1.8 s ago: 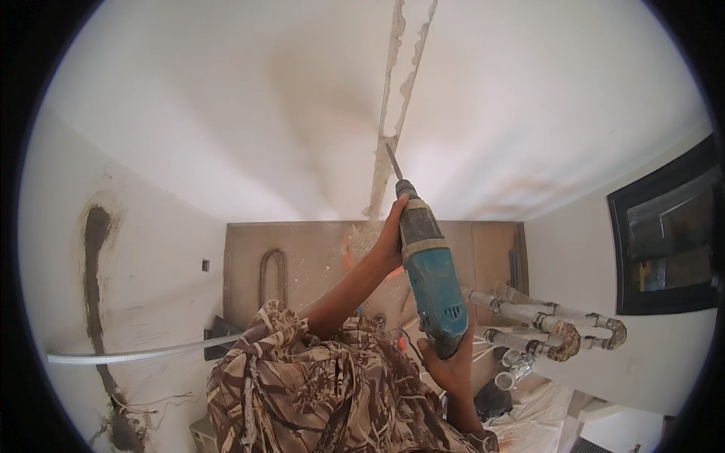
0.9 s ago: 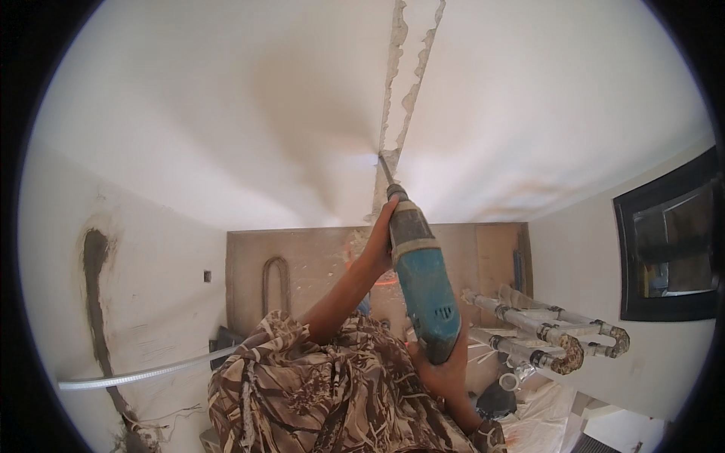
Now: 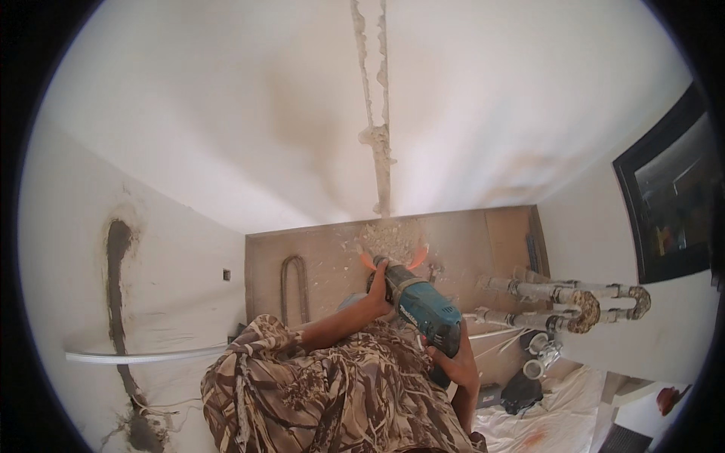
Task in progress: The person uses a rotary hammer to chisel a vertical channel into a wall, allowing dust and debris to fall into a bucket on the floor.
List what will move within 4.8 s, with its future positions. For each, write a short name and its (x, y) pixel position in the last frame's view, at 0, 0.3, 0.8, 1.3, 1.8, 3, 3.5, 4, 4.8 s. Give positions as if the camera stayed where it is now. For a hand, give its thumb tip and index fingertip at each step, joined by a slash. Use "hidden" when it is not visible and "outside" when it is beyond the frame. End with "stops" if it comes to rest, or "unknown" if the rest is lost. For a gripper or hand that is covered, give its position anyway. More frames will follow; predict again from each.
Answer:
teal Makita rotary hammer: (419, 301) (412, 332) (389, 329) (289, 268) (268, 249) (311, 282) (370, 302) (353, 243) (449, 266)
left hand: (384, 257)/(407, 268) (376, 291)/(399, 303) (354, 292)/(379, 305) (298, 292)/(303, 280) (286, 260)/(294, 259) (327, 277)/(338, 281) (370, 296)/(382, 287) (348, 254)/(359, 254) (452, 264)/(446, 278)
right hand: (431, 348)/(447, 315) (426, 368)/(442, 333) (396, 373)/(418, 333) (340, 304)/(362, 287) (362, 352)/(361, 354) outside (355, 364)/(385, 336) (347, 264)/(370, 258) (469, 295)/(486, 284)

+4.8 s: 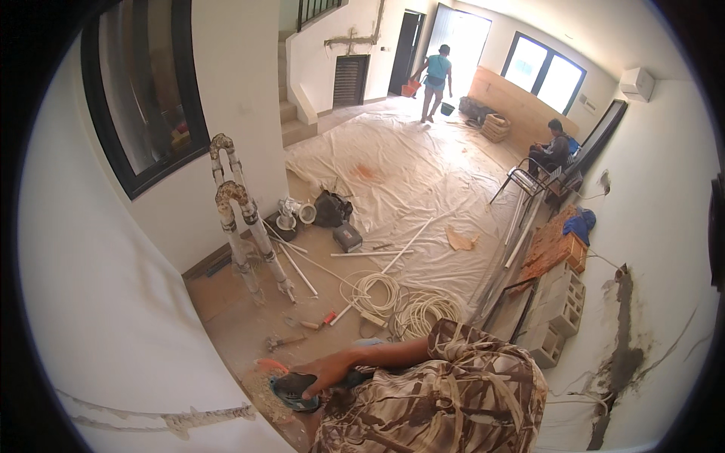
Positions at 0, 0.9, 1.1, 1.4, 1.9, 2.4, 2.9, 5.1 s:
teal Makita rotary hammer: (297, 391) (270, 313) (261, 293) (244, 239) (241, 196) (242, 219) (217, 183) (217, 183)
left hand: (294, 388)/(305, 380) (224, 328)/(235, 312) (208, 292)/(219, 279) (191, 217)/(204, 216) (204, 180)/(209, 187) (208, 205)/(217, 210) (204, 231)/(210, 240) (288, 304)/(286, 313)
right hand: (307, 399)/(290, 376) (336, 298)/(327, 300) (325, 282)/(319, 284) (299, 223)/(292, 223) (268, 175)/(268, 186) (270, 197)/(270, 207) (309, 220)/(308, 229) (372, 273)/(374, 274)

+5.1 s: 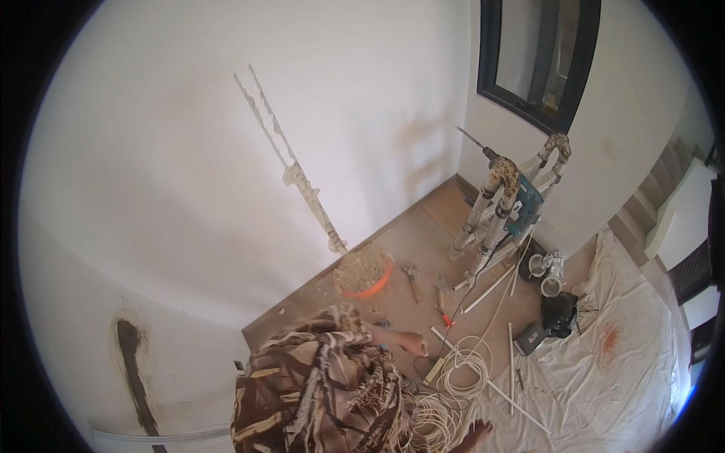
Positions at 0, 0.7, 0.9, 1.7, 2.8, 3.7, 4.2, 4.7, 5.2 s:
teal Makita rotary hammer: (522, 198) (522, 198) (522, 198) (522, 198) (547, 143) (380, 205) (353, 188) (349, 180) (362, 188)
left hand: (425, 352)/(416, 350) (354, 307)/(347, 308) (326, 281)/(322, 283) (336, 245)/(339, 244) (504, 107)/(513, 118) (332, 161)/(348, 166) (316, 156)/(334, 160) (319, 155)/(335, 160) (327, 158)/(344, 165)
right hand: (488, 414)/(489, 412) (433, 379)/(432, 379) (445, 353)/(445, 355) (540, 246)/(546, 241) (582, 179)/(590, 182) (398, 265)/(413, 235) (367, 235)/(382, 202) (358, 222)/(377, 188) (376, 235)/(392, 205)

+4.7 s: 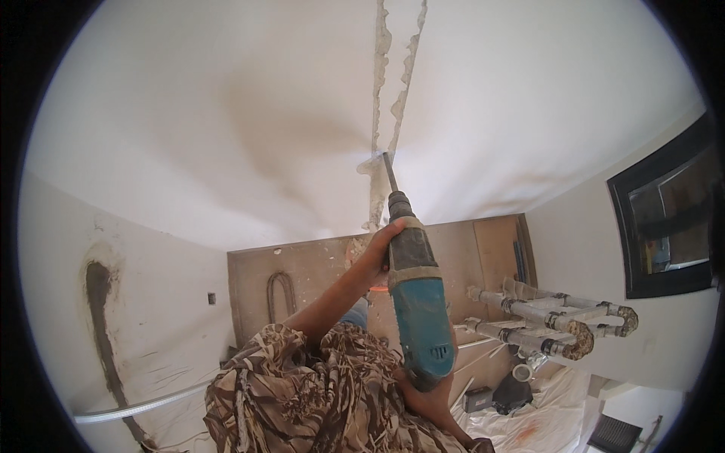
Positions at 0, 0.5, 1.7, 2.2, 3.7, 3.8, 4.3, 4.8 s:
teal Makita rotary hammer: (418, 290) (425, 302) (434, 294) (442, 293) (442, 281) (443, 285) (450, 291) (455, 282)
left hand: (399, 218)/(414, 228) (408, 230)/(421, 241) (417, 222)/(430, 233) (422, 216)/(434, 231) (425, 209)/(436, 222) (429, 215)/(439, 227) (438, 217)/(449, 225) (442, 211)/(449, 219)
right hand: (398, 372)/(444, 329) (406, 381)/(442, 342) (413, 375)/(444, 344) (426, 384)/(452, 364) (427, 368)/(457, 342) (430, 372)/(456, 345) (426, 377)/(457, 358) (437, 370)/(463, 346)

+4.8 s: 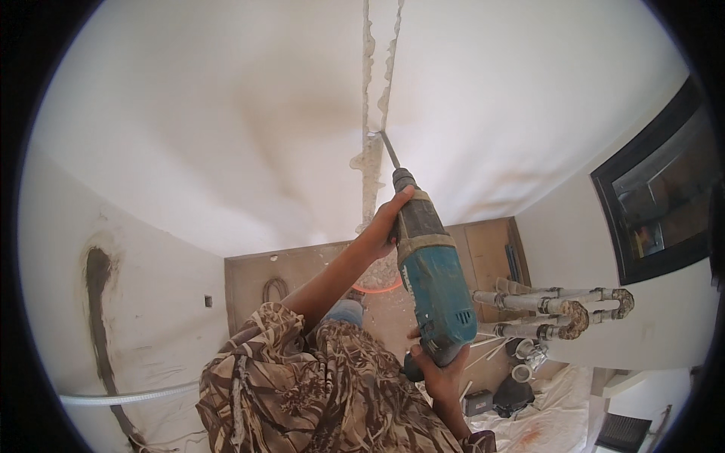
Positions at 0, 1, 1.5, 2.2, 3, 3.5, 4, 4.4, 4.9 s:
teal Makita rotary hammer: (431, 260) (427, 275) (427, 261) (418, 230) (390, 259) (405, 256) (418, 233) (470, 172) (461, 226)
left hand: (410, 187)/(421, 199) (394, 188)/(415, 205) (392, 179)/(412, 195) (373, 158)/(398, 174) (361, 180)/(385, 193) (375, 183)/(395, 196) (382, 171)/(402, 182) (394, 130)/(418, 138) (402, 162)/(426, 175)
right hand: (414, 346)/(441, 323) (411, 381)/(454, 334) (414, 359)/(455, 316) (417, 329)/(453, 295) (383, 358)/(430, 299) (399, 349)/(437, 296) (421, 324)/(460, 281) (504, 249)/(518, 190) (478, 316)/(504, 264)

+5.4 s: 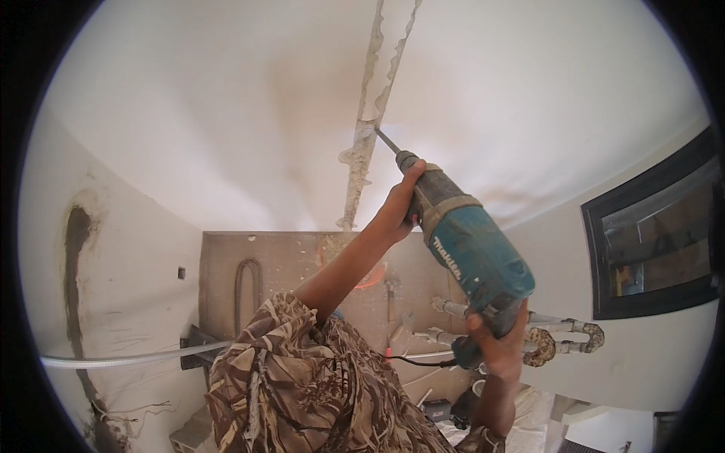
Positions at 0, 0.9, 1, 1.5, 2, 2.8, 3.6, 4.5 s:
teal Makita rotary hammer: (464, 233) (450, 258) (439, 251) (419, 242) (443, 251) (433, 255) (476, 202) (487, 148)
left hand: (419, 162)/(434, 175) (412, 181)/(425, 196) (403, 181)/(415, 194) (392, 171)/(406, 187) (407, 180)/(422, 197) (400, 185)/(414, 200) (418, 145)/(437, 162) (419, 121)/(448, 131)
right hand: (469, 321)/(500, 281) (456, 339)/(480, 306) (440, 334)/(465, 300) (412, 327)/(452, 284) (443, 332)/(475, 295) (428, 336)/(466, 302) (504, 276)/(515, 234) (546, 163)/(537, 139)

